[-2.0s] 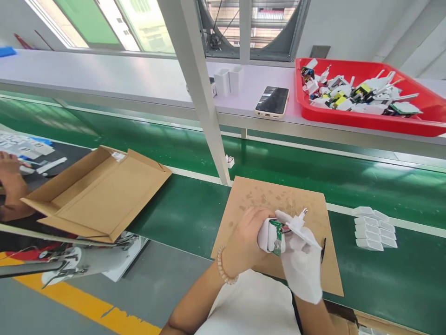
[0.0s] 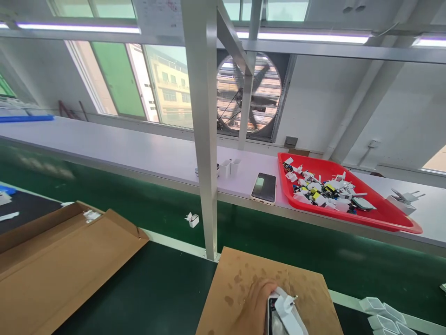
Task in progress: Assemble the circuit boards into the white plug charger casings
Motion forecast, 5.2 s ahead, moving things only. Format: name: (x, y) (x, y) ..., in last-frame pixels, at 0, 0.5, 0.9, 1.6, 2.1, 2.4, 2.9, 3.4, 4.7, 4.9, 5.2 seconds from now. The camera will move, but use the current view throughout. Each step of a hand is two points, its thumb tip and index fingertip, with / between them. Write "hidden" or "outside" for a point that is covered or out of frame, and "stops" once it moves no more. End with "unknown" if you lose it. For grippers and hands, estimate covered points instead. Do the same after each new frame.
white charger casing: (275, 318) (279, 303) (283, 291) outside outside outside outside outside outside outside outside

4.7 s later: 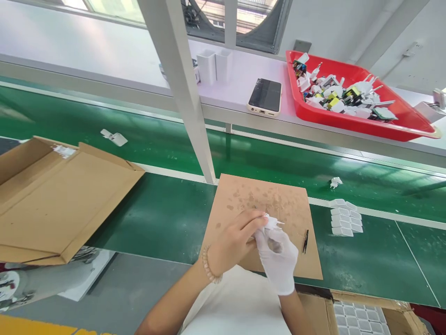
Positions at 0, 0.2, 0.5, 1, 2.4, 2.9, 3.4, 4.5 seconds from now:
white charger casing: (263, 226) (240, 228) (236, 231) (227, 230) (263, 171) (266, 174) stops
circuit board with white plug cap: (272, 222) (246, 231) hidden hidden hidden hidden (230, 166) (230, 166)
circuit board with white plug cap: (336, 182) (336, 182) (336, 182) (336, 182) (336, 182) (317, 174) (395, 251) hidden
white charger casing: hidden hidden hidden hidden hidden hidden (352, 229) (282, 307)
left hand: (259, 233)/(269, 220) (222, 227)/(221, 209) (216, 241)/(220, 235) (196, 236)/(203, 233) unknown
right hand: (258, 232)/(259, 231) (242, 234)/(235, 230) (236, 231)/(232, 225) (229, 233)/(226, 229) (259, 172)/(260, 173) (297, 177)/(297, 175) (378, 252)/(364, 244) unknown

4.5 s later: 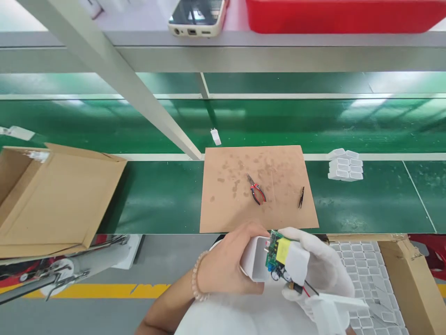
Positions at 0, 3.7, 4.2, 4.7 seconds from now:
white charger casing: (255, 260) hidden hidden (229, 188)

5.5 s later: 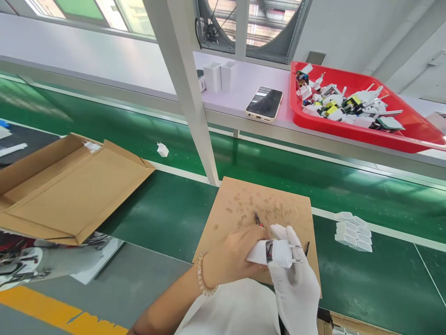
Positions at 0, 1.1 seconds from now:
circuit board with white plug cap: (281, 253) (285, 269)
white charger casing: (258, 252) (264, 262)
left hand: (271, 257)/(273, 242) (277, 299)/(284, 258)
right hand: (269, 259)/(284, 228) (272, 265)/(270, 263)

